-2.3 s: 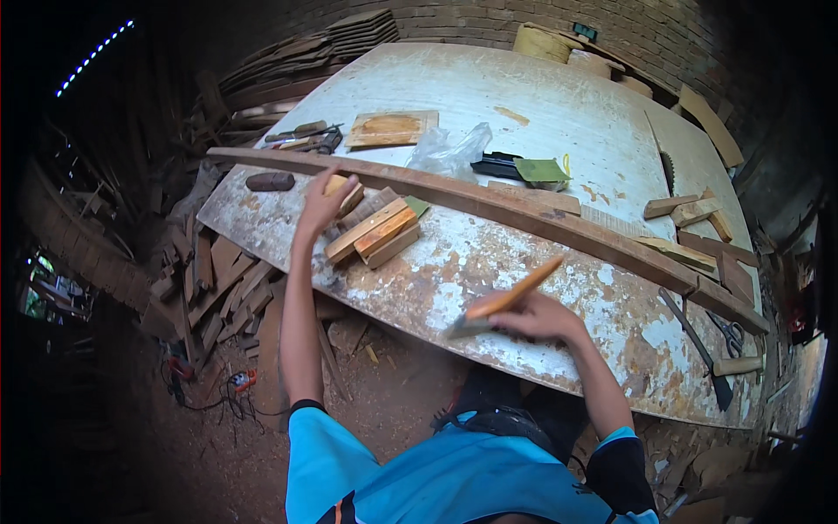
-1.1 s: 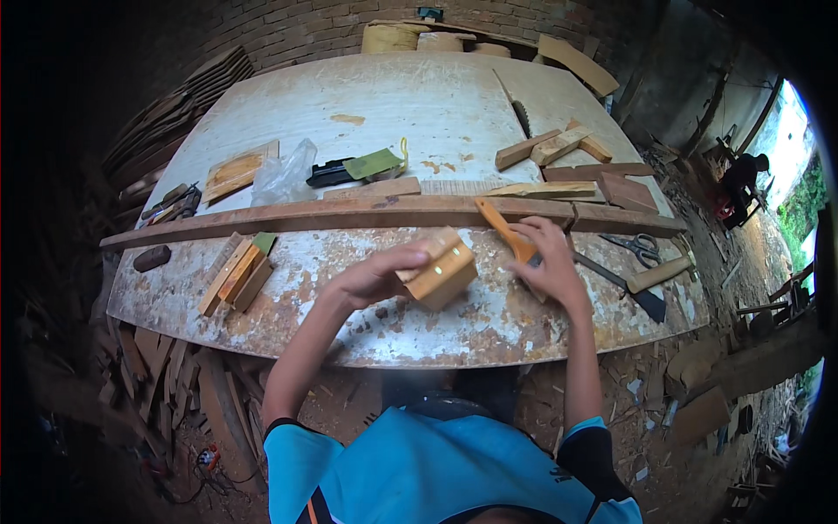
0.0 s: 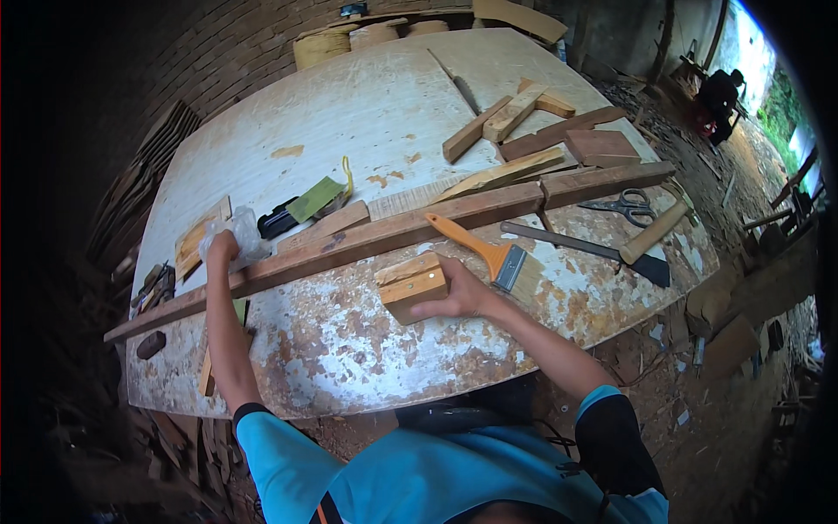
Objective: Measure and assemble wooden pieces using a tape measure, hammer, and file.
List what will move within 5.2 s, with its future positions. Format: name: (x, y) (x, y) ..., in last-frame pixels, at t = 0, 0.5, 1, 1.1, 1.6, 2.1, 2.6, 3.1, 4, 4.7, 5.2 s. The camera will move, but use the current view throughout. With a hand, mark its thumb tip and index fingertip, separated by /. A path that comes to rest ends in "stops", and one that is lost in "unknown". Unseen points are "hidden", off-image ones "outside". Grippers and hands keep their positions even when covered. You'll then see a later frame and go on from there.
left hand: (231, 249)/(231, 246) (226, 249)/(222, 249) (233, 246)/(231, 243) (234, 246)/(232, 244) (209, 229)/(198, 221) (411, 260)/(414, 247) (399, 257)/(402, 246) (400, 261)/(405, 250) (410, 268)/(408, 258) (410, 276)/(408, 268) (407, 271)/(405, 264)
right hand: (414, 313)/(408, 265) (411, 313)/(404, 263) (413, 311)/(407, 260) (412, 310)/(406, 260) (411, 310)/(405, 257) (422, 320)/(416, 263) (420, 316)/(419, 261) (454, 316)/(465, 249) (662, 210)/(683, 215) stops

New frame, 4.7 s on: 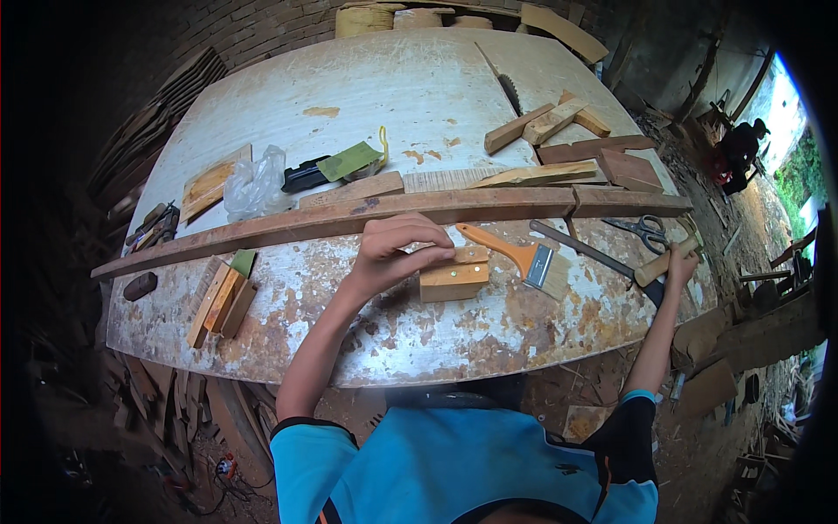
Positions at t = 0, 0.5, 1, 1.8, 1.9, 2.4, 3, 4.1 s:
claw hammer with wooden handle: (668, 259) (667, 260) (669, 260) (668, 260) (668, 261) (674, 265) (700, 274) (573, 272)
left hand: (447, 252)/(448, 243) (444, 247)/(445, 239) (445, 247)/(447, 239) (443, 244)/(446, 239) (443, 245)/(445, 240) (440, 248)/(440, 241) (440, 244)/(433, 236) (450, 245)/(433, 192)
right hand: (673, 243)/(690, 251) (673, 244)/(690, 251) (673, 244)/(690, 251) (674, 244)/(690, 253) (674, 244)/(690, 252) (679, 250)/(694, 254) (709, 272)/(717, 264) (542, 272)/(548, 222)

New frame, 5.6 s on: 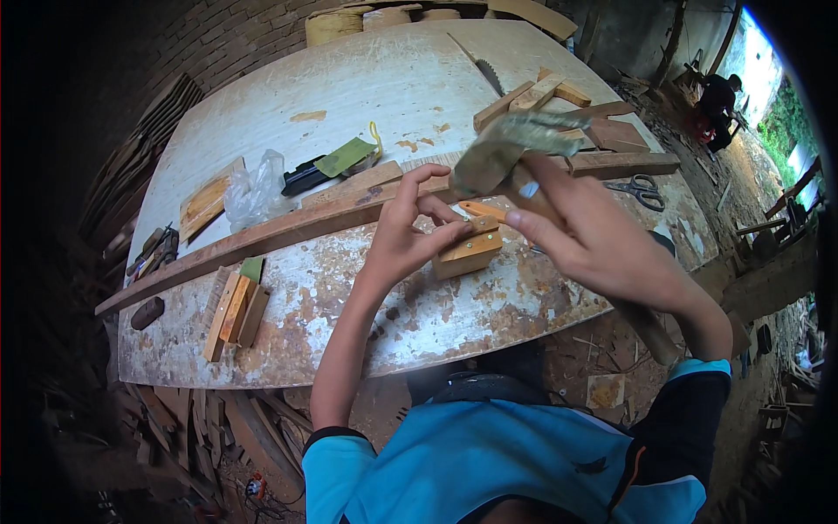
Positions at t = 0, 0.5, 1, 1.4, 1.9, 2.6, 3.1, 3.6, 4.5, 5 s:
small nailed wooden block: (467, 248) (466, 248) (453, 244) (458, 230) (472, 236) (469, 235) (472, 232) (480, 235) (460, 248) (463, 246)
claw hammer with wooden handle: (550, 210) (604, 211) (605, 249) (594, 237) (551, 215) (552, 213) (569, 212) (574, 213) (544, 246) (555, 239)
left hand: (461, 226)/(442, 171) (467, 232)/(466, 207) (438, 254)/(449, 217) (468, 234)/(452, 211) (475, 235)/(476, 219) (481, 234)/(476, 221) (485, 239)/(481, 224) stops
right hand: (521, 216)/(520, 184) (571, 210)/(568, 151) (577, 238)/(573, 209) (564, 230)/(558, 205) (530, 220)/(526, 191) (533, 224)/(530, 190) (545, 224)/(538, 175) (549, 220)/(543, 165) (530, 248)/(529, 207) (535, 253)/(533, 212)

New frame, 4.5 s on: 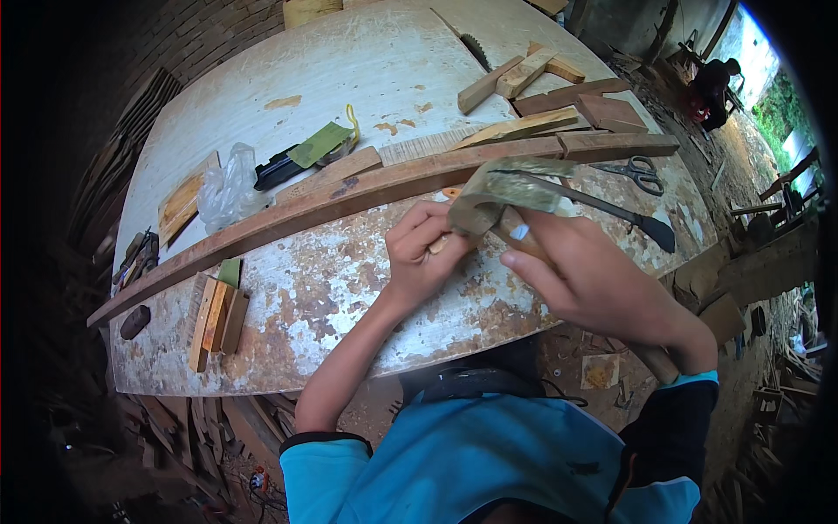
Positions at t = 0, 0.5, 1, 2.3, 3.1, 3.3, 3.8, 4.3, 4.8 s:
small nailed wooden block: (444, 244) (447, 242) (461, 227) (494, 271) (458, 214) (458, 215) (459, 222) (420, 204) (436, 203)
claw hammer with wooden handle: (538, 252) (551, 244) (588, 225) (639, 296) (661, 159) (557, 237) (594, 244) (596, 245) (573, 193)
left hand: (463, 230)/(464, 219) (464, 230)/(466, 219) (466, 231)/(462, 204) (478, 305)/(492, 237) (482, 248)/(435, 184) (486, 245)/(439, 179) (473, 250)/(432, 179) (446, 224)/(390, 186) (467, 234)/(414, 169)
right hand: (522, 254)/(521, 204) (528, 260)/(525, 211) (553, 234)/(552, 171) (616, 265)/(605, 239) (621, 141)/(602, 104) (518, 204)/(514, 160) (558, 228)/(552, 196) (573, 277)/(570, 241) (564, 227)/(553, 179)

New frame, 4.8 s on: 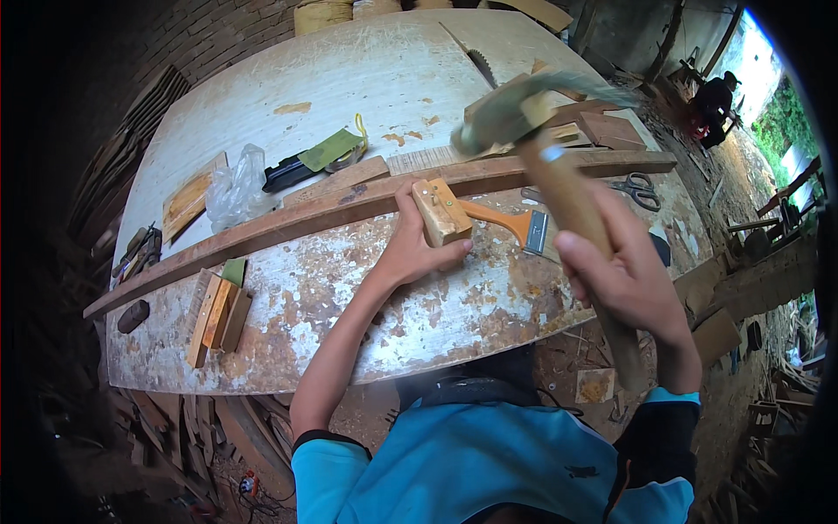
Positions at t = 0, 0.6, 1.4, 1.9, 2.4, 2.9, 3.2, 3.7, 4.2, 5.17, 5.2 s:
small nailed wooden block: (441, 212) (448, 210) (445, 210) (436, 223) (445, 222) (443, 219) (437, 228) (435, 228) (426, 233) (383, 335) (384, 337)
claw hammer with wooden handle: (574, 203) (597, 137) (539, 209) (667, 166) (565, 219) (650, 137) (539, 242) (587, 270) (587, 314) (506, 214) (506, 219)
left hand: (471, 244)/(422, 179) (473, 242)/(434, 188) (472, 243)/(430, 190) (468, 268)/(416, 200) (463, 240)/(430, 210) (464, 237)/(426, 213) (464, 240)/(426, 214) (447, 228)/(415, 189) (427, 225)/(417, 194) (406, 350)/(375, 327) (407, 353)/(376, 329)
right hand: (565, 234)/(555, 191) (590, 177)/(586, 127) (527, 242)/(523, 191) (662, 207)/(654, 145) (554, 257)/(547, 203) (619, 203)/(613, 124) (538, 270)/(525, 208) (577, 286)/(581, 236) (580, 288)/(549, 299) (515, 172)/(493, 140) (510, 175)/(486, 145)

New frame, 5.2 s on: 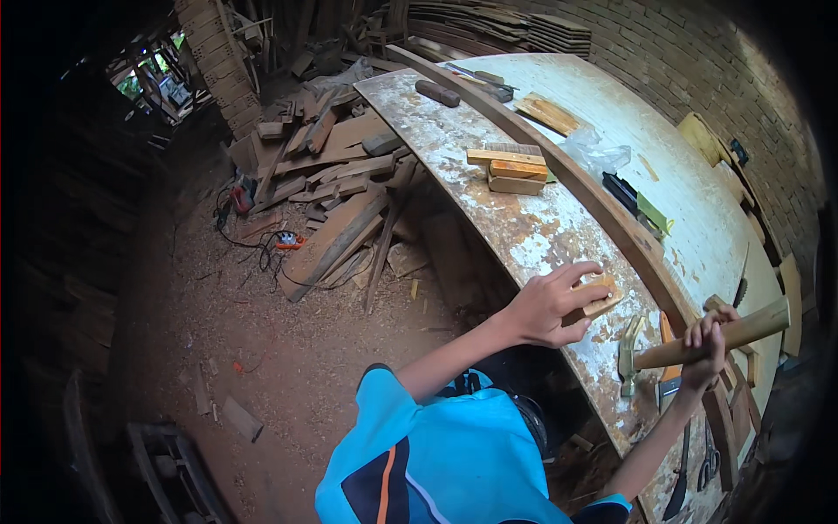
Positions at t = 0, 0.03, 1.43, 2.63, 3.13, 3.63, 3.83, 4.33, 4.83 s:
small nailed wooden block: (596, 297) (595, 298) (607, 308) (612, 350) (638, 389) (638, 395) (639, 394) (637, 373) (605, 374)
claw hammer with wooden handle: (687, 346) (686, 346) (707, 390) (688, 416) (658, 416) (656, 420) (657, 422) (677, 448) (666, 430)
left hand: (588, 320)/(601, 288) (586, 322)/(601, 289) (585, 335)/(637, 289) (590, 375)/(633, 341) (622, 409)/(657, 374) (621, 409)/(660, 384) (624, 409)/(662, 385) (618, 397)/(663, 356) (585, 379)/(620, 370)
right hand: (716, 330)/(722, 308) (714, 327)/(719, 305) (746, 378)/(756, 376) (740, 433)/(744, 427) (723, 419)/(722, 425) (718, 413)/(716, 417) (717, 415)/(716, 418) (737, 444)/(734, 445) (757, 424)/(757, 439)

